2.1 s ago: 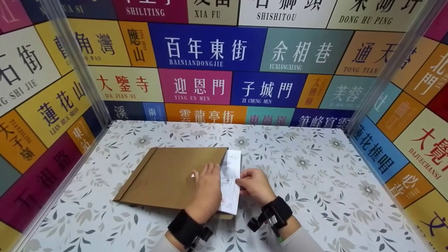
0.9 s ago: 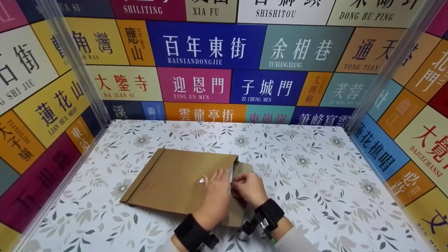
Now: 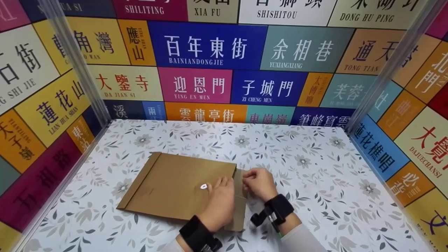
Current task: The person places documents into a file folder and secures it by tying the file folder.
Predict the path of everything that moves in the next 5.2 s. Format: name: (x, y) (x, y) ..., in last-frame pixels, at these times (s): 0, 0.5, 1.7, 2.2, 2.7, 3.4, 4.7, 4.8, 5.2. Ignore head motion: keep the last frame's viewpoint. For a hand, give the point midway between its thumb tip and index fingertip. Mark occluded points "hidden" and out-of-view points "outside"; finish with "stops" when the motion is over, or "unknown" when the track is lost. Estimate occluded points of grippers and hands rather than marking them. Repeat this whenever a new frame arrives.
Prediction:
brown string-tie file folder: (183, 189) (184, 191) (219, 158) (231, 152) (241, 162) (249, 169) (243, 194) stops
left hand: (235, 184) (224, 207) (199, 156) (186, 135) (200, 147) (210, 155) (229, 165) stops
right hand: (248, 176) (250, 190) (283, 144) (301, 138) (313, 132) (316, 134) (284, 146) (285, 145) (295, 140)

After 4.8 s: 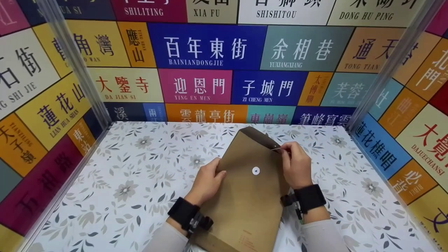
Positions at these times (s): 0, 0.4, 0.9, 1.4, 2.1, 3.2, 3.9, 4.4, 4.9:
brown string-tie file folder: (245, 195) (247, 195) (249, 196) (246, 193) (245, 192) (246, 195) (241, 193) (238, 187) (236, 187)
left hand: (230, 165) (231, 166) (234, 167) (230, 163) (229, 163) (230, 167) (225, 163) (220, 158) (214, 158)
right hand: (287, 144) (296, 139) (300, 139) (301, 140) (292, 143) (326, 139) (352, 140) (344, 137) (295, 140)

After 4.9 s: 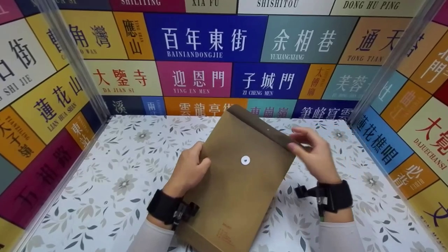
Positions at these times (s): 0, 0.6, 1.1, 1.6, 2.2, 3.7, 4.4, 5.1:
brown string-tie file folder: (234, 181) (227, 186) (222, 195) (203, 213) (201, 216) (232, 197) (248, 182) (254, 177)
left hand: (213, 152) (207, 153) (211, 150) (215, 153) (231, 186) (208, 181) (215, 196) (228, 205)
right hand: (295, 133) (272, 148) (255, 156) (240, 167) (245, 187) (254, 189) (267, 181) (277, 174)

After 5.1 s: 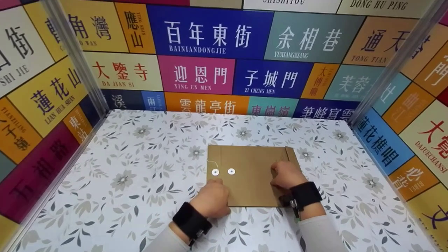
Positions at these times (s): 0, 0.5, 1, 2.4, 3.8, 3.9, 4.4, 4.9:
right hand: (278, 173) (276, 168) (256, 169) (219, 159) (232, 135) (233, 134) (245, 143) (233, 160)

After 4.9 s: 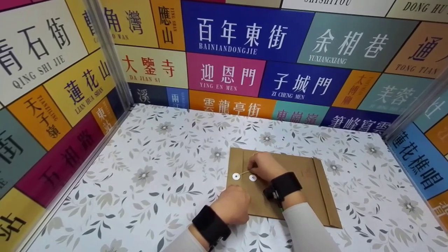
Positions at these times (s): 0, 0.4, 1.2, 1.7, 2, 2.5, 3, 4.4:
left hand: (246, 208) (245, 208) (245, 209) (244, 209) (244, 207) (244, 206) (263, 204) unknown
right hand: (255, 167) (260, 167) (266, 181) (260, 196) (270, 186) (279, 186) stops

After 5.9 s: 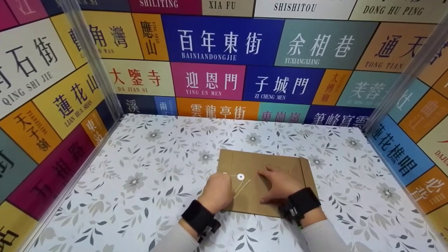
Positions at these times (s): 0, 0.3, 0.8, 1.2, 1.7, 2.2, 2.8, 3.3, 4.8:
brown string-tie file folder: (265, 183) (264, 183) (265, 183) (265, 183) (264, 183) (263, 185) (258, 190) (252, 196) (273, 184)
left hand: (232, 187) (236, 187) (235, 189) (235, 190) (222, 187) (211, 184) (210, 178) (221, 174) (237, 194)
right hand: (263, 182) (263, 182) (262, 182) (263, 182) (263, 182) (263, 184) (263, 189) (255, 196) (271, 183)

